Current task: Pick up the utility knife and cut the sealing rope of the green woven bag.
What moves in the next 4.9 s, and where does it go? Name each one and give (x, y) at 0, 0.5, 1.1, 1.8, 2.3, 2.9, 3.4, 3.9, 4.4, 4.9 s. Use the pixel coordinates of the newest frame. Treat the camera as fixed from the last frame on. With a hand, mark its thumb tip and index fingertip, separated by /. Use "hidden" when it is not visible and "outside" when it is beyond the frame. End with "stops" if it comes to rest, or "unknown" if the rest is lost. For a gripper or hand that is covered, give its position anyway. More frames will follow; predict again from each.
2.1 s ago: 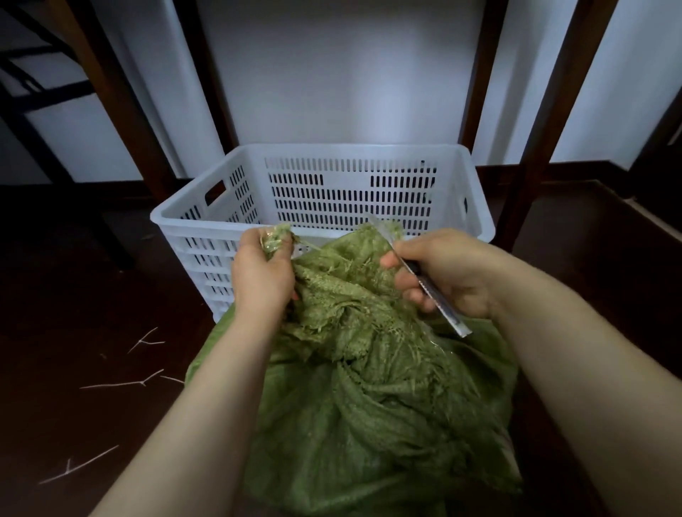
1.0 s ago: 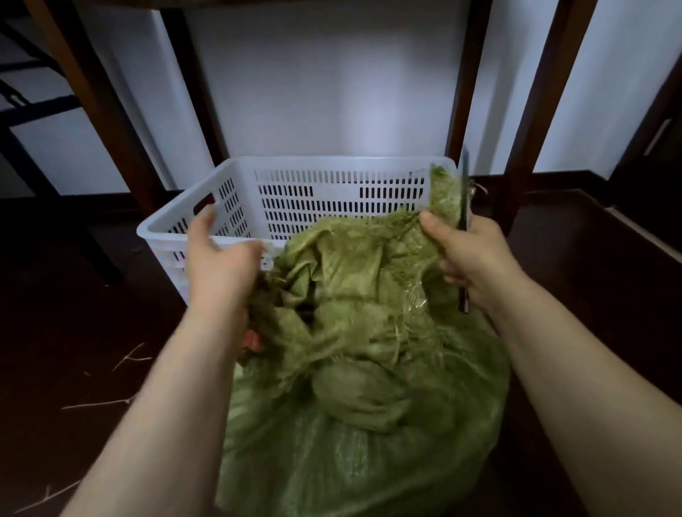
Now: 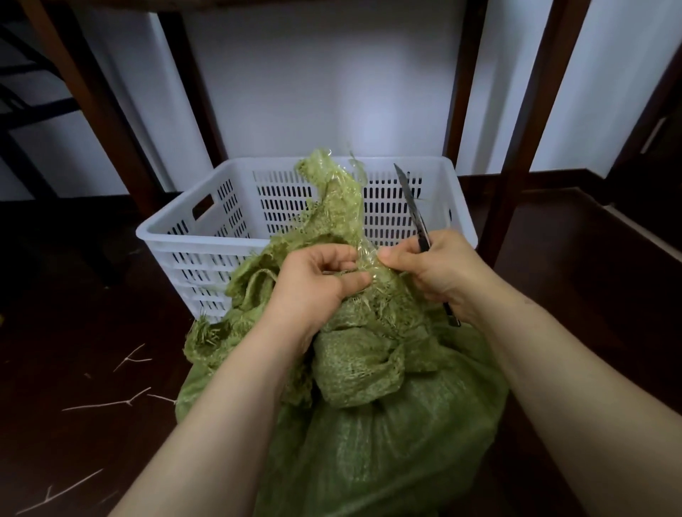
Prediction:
silver utility knife: (424, 241) (427, 264) (428, 274) (357, 294) (445, 285) (415, 271) (445, 241) (429, 268) (414, 254) (428, 240)
left hand: (376, 273)/(367, 253) (354, 264)/(351, 272) (353, 241)/(354, 252) (335, 242)/(333, 258) (316, 247)/(317, 262) (393, 291)/(362, 250) (418, 298)/(386, 294) (365, 273)/(382, 258) (425, 271)/(380, 246) (422, 293)/(395, 285)
right hand: (374, 249)/(389, 260) (400, 258)/(410, 281) (383, 266)/(390, 280) (368, 295)/(377, 305) (411, 271)/(424, 294) (368, 261)/(381, 269) (404, 217)/(422, 233) (384, 247)/(394, 277) (397, 265)/(402, 274) (391, 239)/(395, 242)

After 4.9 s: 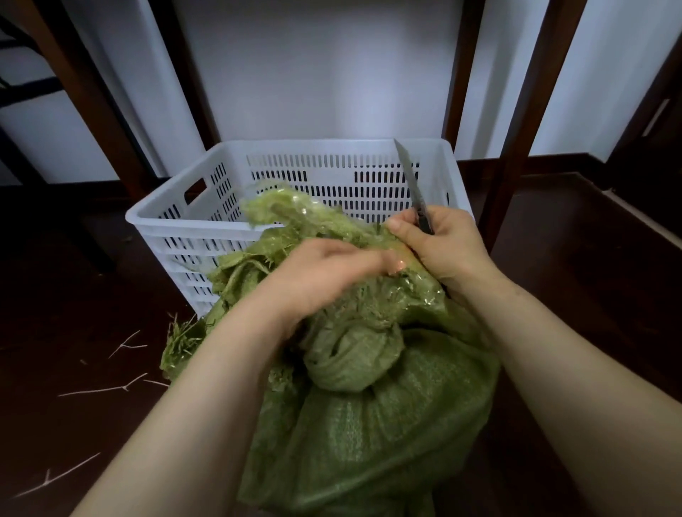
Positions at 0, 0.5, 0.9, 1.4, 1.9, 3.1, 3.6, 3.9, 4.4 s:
silver utility knife: (424, 222) (422, 242) (407, 248) (423, 255) (401, 269) (369, 283) (401, 285) (409, 240) (436, 257)
left hand: (417, 274)/(390, 267) (371, 270)/(330, 228) (358, 256)/(319, 213) (354, 239)/(335, 206) (329, 225)/(330, 254) (304, 233)/(305, 240) (330, 209)/(346, 220) (380, 248)/(353, 215) (372, 278)/(383, 261)
right hand: (386, 221)/(390, 224) (400, 222)/(387, 242) (375, 243)/(389, 269) (373, 243)/(384, 258) (363, 263)/(375, 272) (364, 279)/(386, 295) (351, 237)/(357, 262) (368, 231)/(381, 238) (402, 220)/(407, 227)

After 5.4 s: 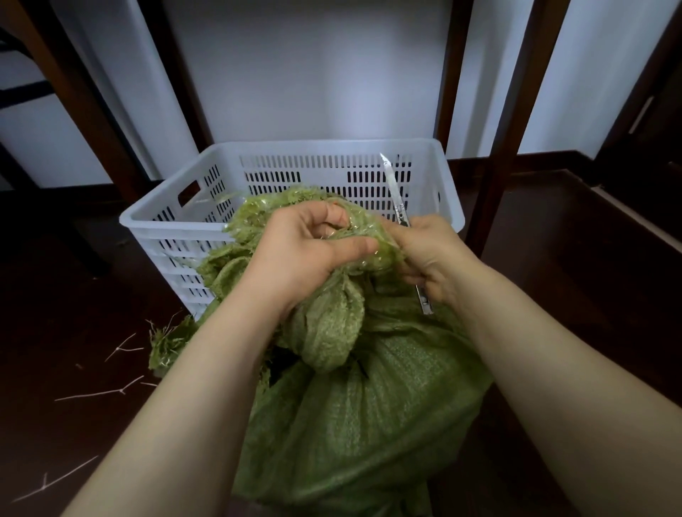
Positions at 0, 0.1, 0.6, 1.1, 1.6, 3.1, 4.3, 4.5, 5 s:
silver utility knife: (406, 232) (405, 244) (408, 238) (402, 207) (393, 245) (424, 242) (453, 228) (443, 214) (420, 239)
left hand: (395, 248)/(357, 228) (387, 244)/(357, 222) (390, 262)/(376, 241) (327, 225)/(335, 241) (323, 212)/(319, 260) (322, 201)/(313, 249) (436, 237)/(386, 178) (402, 245)/(385, 231) (341, 228)/(341, 219)
right hand: (367, 212)/(381, 239) (363, 204)/(373, 238) (357, 221)/(370, 226) (382, 192)/(380, 207) (376, 236)/(379, 256) (377, 231)/(387, 256) (407, 202)/(425, 212) (390, 198)/(404, 210) (393, 210)/(384, 234)

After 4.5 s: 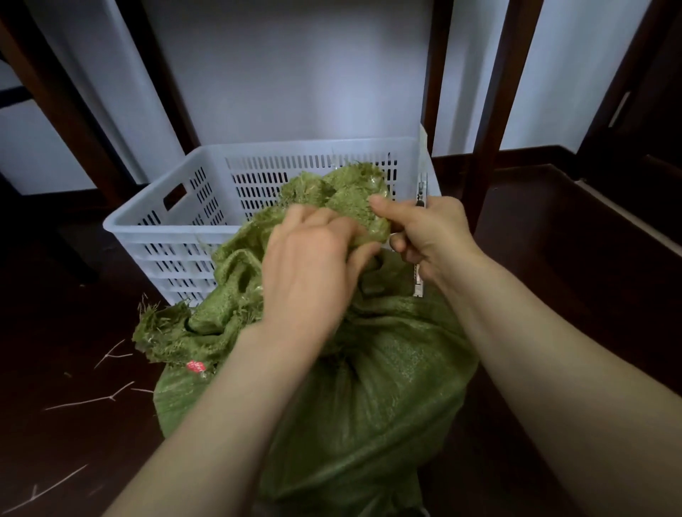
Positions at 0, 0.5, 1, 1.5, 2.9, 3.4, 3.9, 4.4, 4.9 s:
green woven bag: (330, 357) (326, 348) (322, 347) (322, 349) (333, 341) (331, 353) (335, 347) (330, 344) (347, 333)
silver utility knife: (421, 211) (399, 236) (348, 208) (340, 222) (439, 222) (462, 235) (501, 219) (395, 223) (466, 174)
left hand: (381, 242)/(364, 228) (322, 227)/(321, 219) (314, 198)/(307, 207) (313, 203)/(313, 205) (352, 281)/(374, 233) (401, 262)/(387, 282) (261, 266)/(263, 229) (306, 239)/(309, 216) (290, 279)/(287, 264)
right hand: (369, 197)/(384, 208) (372, 208)/(364, 232) (335, 205)/(353, 223) (338, 224)/(346, 235) (411, 195)/(416, 207) (416, 228)/(433, 236) (476, 250)/(489, 228) (367, 248)/(378, 245) (435, 205)/(448, 171)

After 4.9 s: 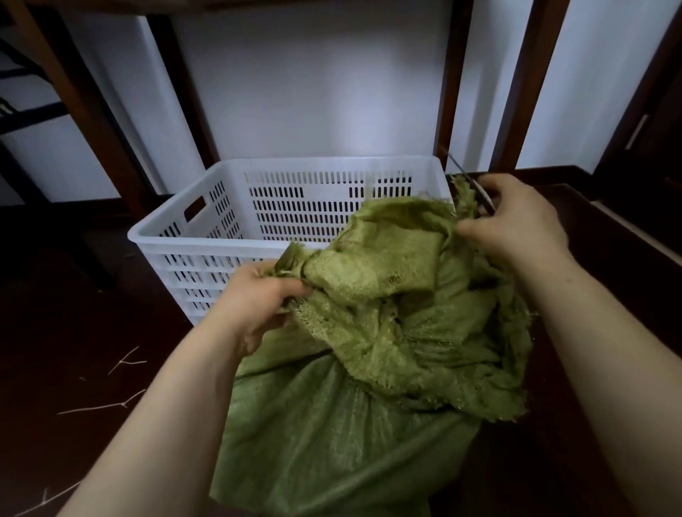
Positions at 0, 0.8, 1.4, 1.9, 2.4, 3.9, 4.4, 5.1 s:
green woven bag: (362, 352) (355, 361) (354, 372) (347, 371) (355, 383) (361, 371) (337, 388) (339, 288)
silver utility knife: (485, 197) (412, 217) (420, 232) (406, 231) (423, 233) (468, 232) (418, 272) (395, 159)
left hand: (308, 296)/(305, 281) (279, 221)/(302, 234) (329, 273)/(318, 251) (299, 252)/(182, 184) (333, 295)/(348, 251) (309, 232)/(316, 257) (250, 262)/(252, 233) (352, 145)/(359, 163)
right hand: (453, 227)/(466, 194) (361, 233)/(372, 232) (378, 240)/(390, 246) (370, 240)/(376, 240) (380, 241)/(390, 248) (418, 265)/(442, 233) (399, 287)/(404, 289) (361, 163)/(369, 174)

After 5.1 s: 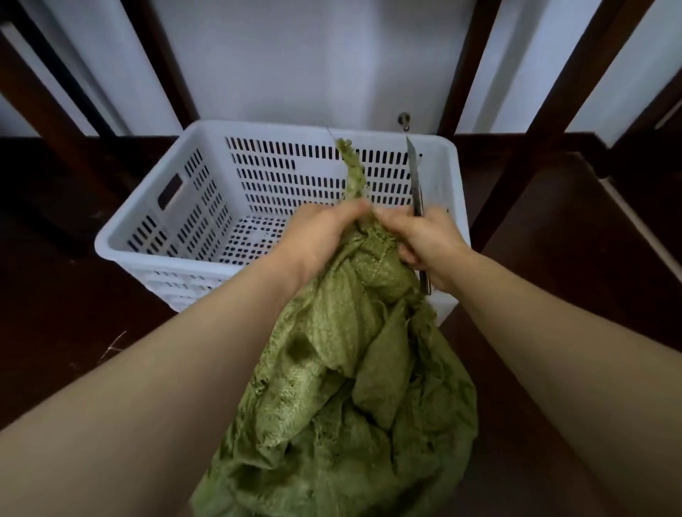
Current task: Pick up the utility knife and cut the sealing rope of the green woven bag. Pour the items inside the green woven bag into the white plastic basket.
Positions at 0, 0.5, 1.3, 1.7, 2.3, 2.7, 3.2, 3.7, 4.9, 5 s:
green woven bag: (346, 384) (332, 409) (179, 414) outside (267, 227) (287, 231) (277, 260) (208, 249) (201, 293) (221, 316)
silver utility knife: (418, 213) (416, 257) (392, 78) outside (333, 20) (308, 54) (285, 88) (306, 95) (335, 120) (328, 145)
left hand: (370, 206)/(376, 230) (337, 249)/(355, 296) (41, 133)/(55, 169) outside (154, 49)/(172, 115) (154, 71)/(182, 141) (150, 109)/(173, 172) (83, 244)/(127, 254) outside/(24, 347) (71, 405)/(75, 379)
right hand: (376, 211)/(384, 227) (365, 253)/(387, 264) (401, 3)/(280, 86) outside (323, 31)/(272, 18) (292, 57)/(253, 53) (287, 134)/(267, 123) (295, 127)/(274, 99) (287, 174)/(305, 170) (298, 188)/(311, 187)

